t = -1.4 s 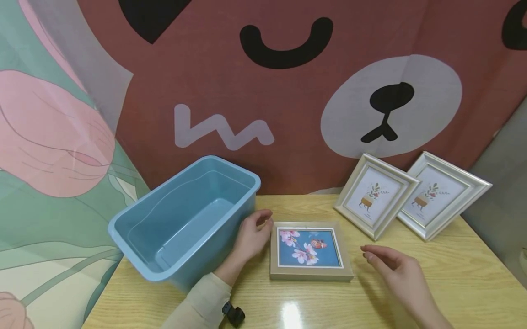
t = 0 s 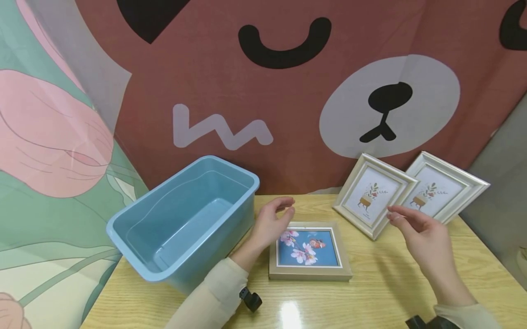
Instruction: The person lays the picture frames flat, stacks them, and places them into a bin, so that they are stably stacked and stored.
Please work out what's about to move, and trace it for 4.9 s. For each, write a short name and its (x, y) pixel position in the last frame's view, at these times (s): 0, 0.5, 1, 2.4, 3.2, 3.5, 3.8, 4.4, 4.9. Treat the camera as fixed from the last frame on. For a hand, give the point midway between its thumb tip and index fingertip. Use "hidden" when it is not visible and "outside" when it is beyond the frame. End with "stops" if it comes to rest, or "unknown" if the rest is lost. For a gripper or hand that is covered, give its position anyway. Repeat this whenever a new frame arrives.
left hand: (296, 205) (305, 203) (309, 203) (322, 200) (319, 200) (319, 200) (319, 200) (322, 201) (325, 206)
right hand: (395, 211) (409, 204) (417, 200) (417, 183) (423, 182) (429, 179) (432, 175) (430, 169) (426, 169)

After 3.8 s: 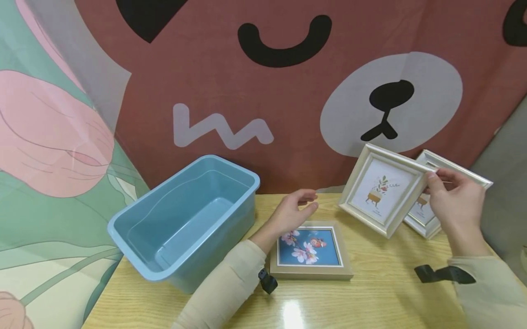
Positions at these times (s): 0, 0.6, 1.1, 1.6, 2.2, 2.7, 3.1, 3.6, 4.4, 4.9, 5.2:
champagne picture frame with plant print: (384, 190) (380, 191) (377, 194) (370, 196) (357, 198) (346, 199) (344, 198) (341, 196) (334, 198) (331, 201) (330, 203)
left hand: (320, 199) (322, 200) (326, 205) (327, 211) (321, 214) (316, 219) (312, 221) (305, 226) (295, 222) (289, 221) (284, 218)
right hand: (434, 174) (432, 168) (428, 167) (419, 166) (407, 166) (394, 165) (392, 165) (387, 166) (383, 167) (382, 177) (384, 185)

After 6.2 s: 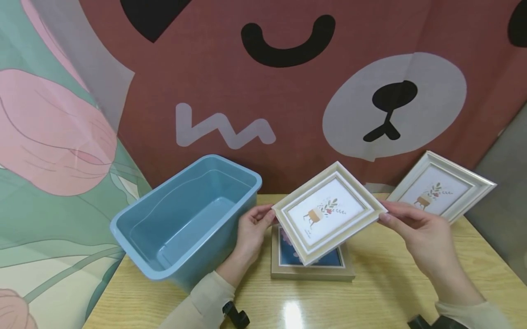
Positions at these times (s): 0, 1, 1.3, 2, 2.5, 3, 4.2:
champagne picture frame with plant print: (325, 212) (320, 218) (319, 222) (316, 228) (313, 233) (311, 237) (311, 242)
right hand: (381, 213) (376, 234) (373, 241) (367, 251) (361, 259) (357, 264) (355, 266)

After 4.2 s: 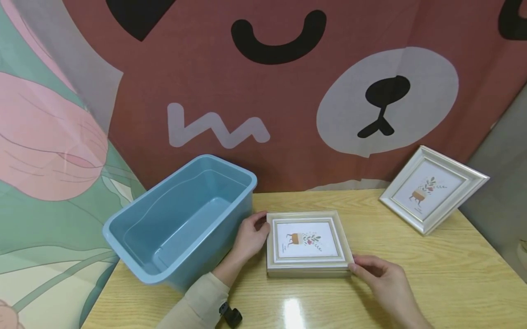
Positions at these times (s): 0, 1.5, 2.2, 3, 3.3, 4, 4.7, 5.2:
left hand: (269, 218) (279, 205) (295, 205) (309, 203) (314, 203) (329, 206) (338, 203) (342, 201)
right hand: (352, 263) (384, 224) (402, 211) (433, 204) (446, 201) (472, 198) (492, 190) (489, 185)

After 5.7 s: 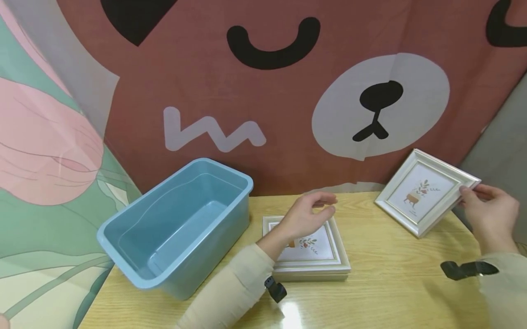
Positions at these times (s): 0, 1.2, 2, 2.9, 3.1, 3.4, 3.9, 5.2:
white picture frame with plant print: (423, 193) (429, 191) (425, 189) (411, 189) (406, 189) (396, 189) (381, 189) (354, 191)
left hand: (339, 204) (332, 203) (331, 204) (332, 206) (332, 207) (331, 207) (329, 209) (319, 212)
right hand: (477, 187) (482, 187) (480, 180) (465, 171) (460, 169) (453, 168) (435, 167) (402, 165)

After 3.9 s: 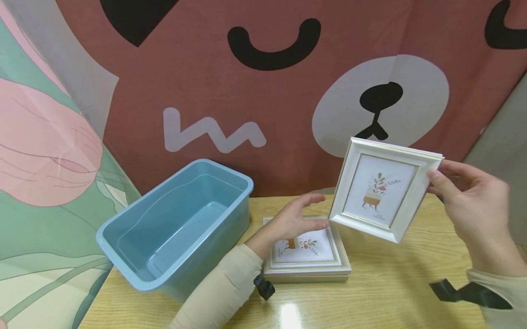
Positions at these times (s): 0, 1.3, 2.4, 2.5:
white picture frame with plant print: (380, 190) (354, 192) (344, 190) (344, 191)
left hand: (329, 210) (319, 213) (310, 209) (311, 209)
right hand: (434, 169) (402, 167) (390, 165) (389, 164)

